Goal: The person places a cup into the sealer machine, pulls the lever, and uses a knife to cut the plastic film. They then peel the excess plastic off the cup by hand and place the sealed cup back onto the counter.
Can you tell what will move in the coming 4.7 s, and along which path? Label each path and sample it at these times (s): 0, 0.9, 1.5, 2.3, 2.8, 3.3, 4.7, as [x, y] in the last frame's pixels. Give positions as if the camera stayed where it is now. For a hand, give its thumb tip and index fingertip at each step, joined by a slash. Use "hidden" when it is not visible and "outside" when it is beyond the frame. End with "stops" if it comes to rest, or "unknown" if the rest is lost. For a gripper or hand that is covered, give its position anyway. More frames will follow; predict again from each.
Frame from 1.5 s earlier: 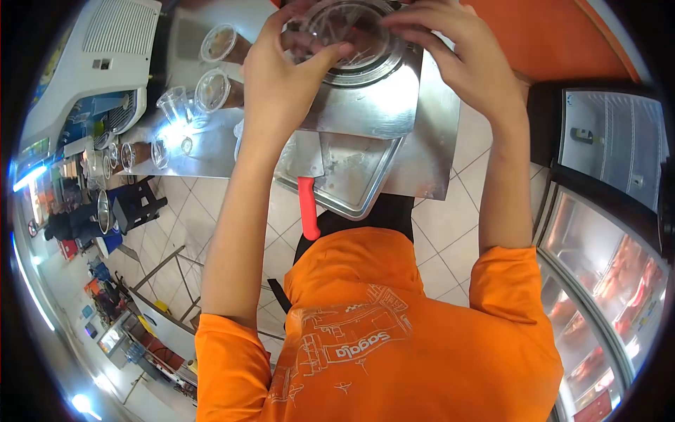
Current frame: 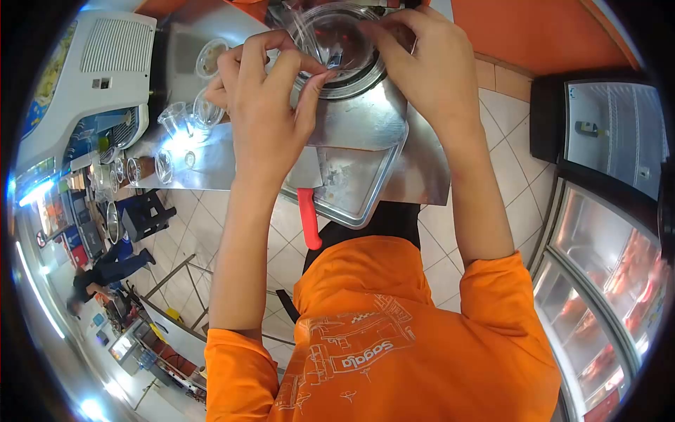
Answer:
scrap of clear plastic film: [306, 37] [330, 44] [328, 66] [334, 42] [319, 56] [298, 51] [293, 57]
left hand: [323, 77]/[314, 69] [347, 82]/[339, 66] [362, 71]/[345, 58] [345, 54]/[327, 48] [346, 81]/[329, 54] [286, 46]/[267, 42] [295, 65]/[286, 56]
right hand: [377, 28]/[391, 28] [357, 30]/[359, 30] [373, 36]/[349, 22] [384, 50]/[376, 41] [371, 61]/[353, 50] [380, 67]/[357, 57] [328, 57]/[320, 46]

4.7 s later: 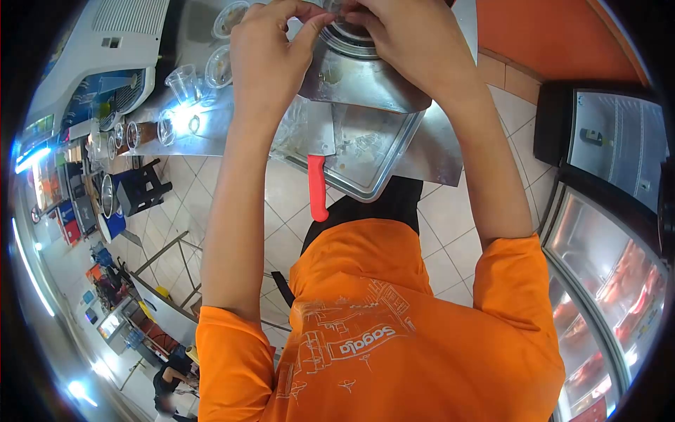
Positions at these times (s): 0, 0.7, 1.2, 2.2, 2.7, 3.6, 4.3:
clear plastic cup of brown drink: [350, 16] [350, 16] [350, 16] [350, 16] [350, 16] [350, 16] [338, 3]
scrap of clear plastic film: [334, 11] outside hidden hidden hidden hidden hidden
left hand: [334, 19]/[325, 11] outside [283, 150]/[289, 142] [364, 144]/[364, 107] [371, 161]/[380, 115] [331, 79]/[331, 41] [393, 10]/outside
right hand: [372, 14]/[364, 4] [387, 31]/[370, 20] outside unknown

